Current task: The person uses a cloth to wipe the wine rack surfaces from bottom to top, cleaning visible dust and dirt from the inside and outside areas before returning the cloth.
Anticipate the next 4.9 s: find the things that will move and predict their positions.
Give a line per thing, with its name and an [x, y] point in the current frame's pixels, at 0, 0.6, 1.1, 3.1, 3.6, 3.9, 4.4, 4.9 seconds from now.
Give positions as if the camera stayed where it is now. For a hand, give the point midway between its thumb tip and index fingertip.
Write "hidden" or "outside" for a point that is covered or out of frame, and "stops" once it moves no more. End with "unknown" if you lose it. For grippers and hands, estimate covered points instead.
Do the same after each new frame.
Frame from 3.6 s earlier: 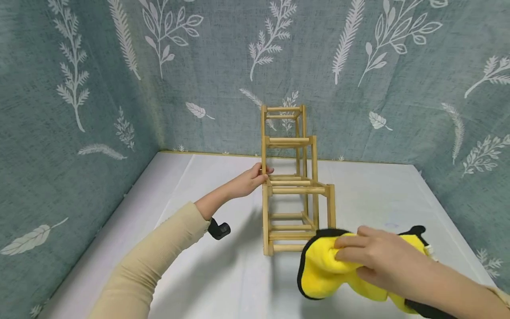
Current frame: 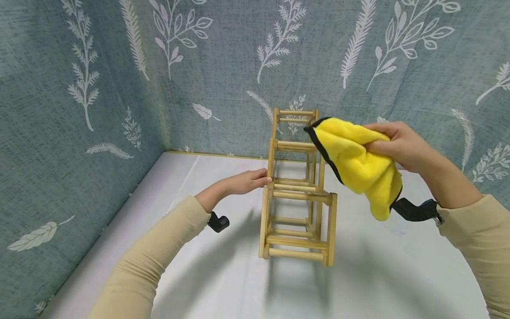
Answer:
yellow cloth with black trim: [357, 161] [353, 198] [315, 144] hidden [351, 203] [351, 126] [326, 150] [326, 136]
wooden folding wine rack: [296, 187] [296, 187] [296, 187] [302, 189] [303, 189] [303, 192] [299, 197] [299, 197]
left hand: [262, 181] [262, 181] [265, 180] [268, 173] [272, 162] [275, 173] [272, 178] [271, 181]
right hand: [345, 142] [327, 180] [300, 131] unknown

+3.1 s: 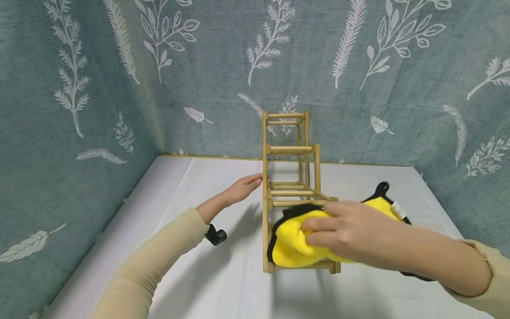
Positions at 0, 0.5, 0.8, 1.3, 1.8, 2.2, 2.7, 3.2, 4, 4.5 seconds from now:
yellow cloth with black trim: hidden [335, 209] [339, 127] [317, 153] [316, 138] [316, 146] [290, 140] [317, 166] [358, 260] [314, 267]
wooden folding wine rack: [294, 192] [294, 192] [293, 195] [289, 201] stops
left hand: [259, 176] [262, 165] [265, 176] [262, 181] [260, 184] stops

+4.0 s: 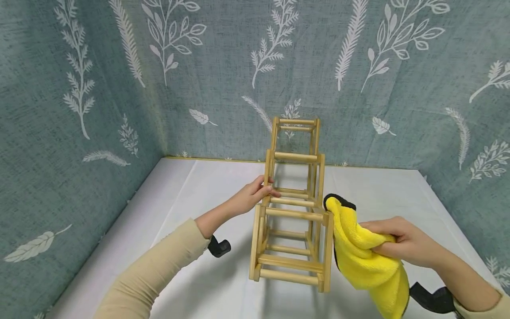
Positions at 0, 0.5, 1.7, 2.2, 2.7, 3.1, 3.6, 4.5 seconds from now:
yellow cloth with black trim: [365, 255] [324, 261] [361, 245] [353, 248] [328, 257] [364, 214] [368, 209] [375, 213]
wooden folding wine rack: [292, 201] [292, 200] [292, 201] [289, 200] [289, 200] [287, 201] [288, 201] [292, 186]
left hand: [267, 185] [266, 187] [264, 186] [263, 188] [260, 186] [254, 174] [294, 214] [257, 188]
right hand: [355, 232] [332, 265] [352, 247] [334, 243] [317, 248] [356, 204] [364, 199] [371, 201]

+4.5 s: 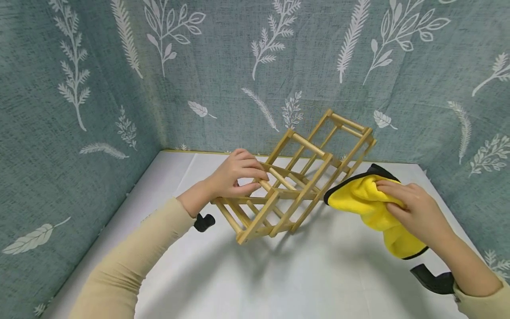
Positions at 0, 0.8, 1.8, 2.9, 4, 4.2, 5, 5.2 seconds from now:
yellow cloth with black trim: [376, 207] [385, 211] [380, 179] [393, 202] [401, 210] [369, 225] [373, 189] [329, 217]
wooden folding wine rack: [293, 181] [298, 177] [316, 174] stops
left hand: [258, 182] [253, 196] [250, 153] stops
right hand: [372, 195] [380, 199] [383, 177] [398, 189] [393, 203] [358, 218] [373, 182] [315, 210]

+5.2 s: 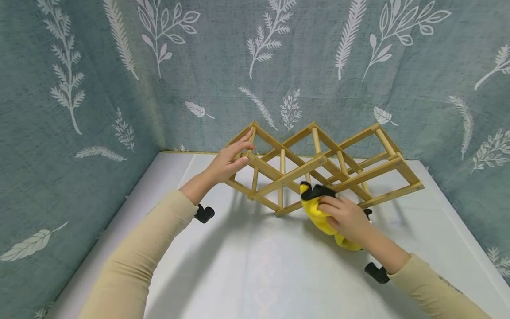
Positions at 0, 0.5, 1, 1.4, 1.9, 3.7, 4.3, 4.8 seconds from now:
yellow cloth with black trim: [328, 216] [323, 221] [343, 203] [301, 222] hidden [248, 212] [314, 222] [325, 185]
right hand: [315, 210] [317, 210] [338, 196] [274, 225] unknown

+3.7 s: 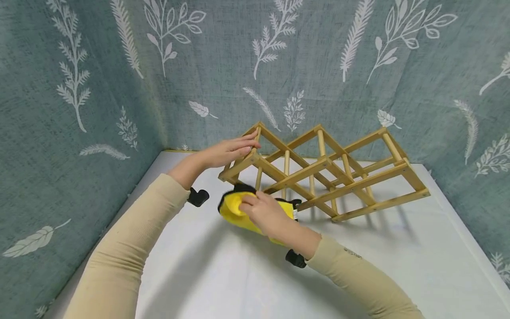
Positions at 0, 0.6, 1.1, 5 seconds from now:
yellow cloth with black trim: [251, 213] [316, 224] [329, 187] hidden
right hand: [241, 208] [307, 220] [330, 187] unknown

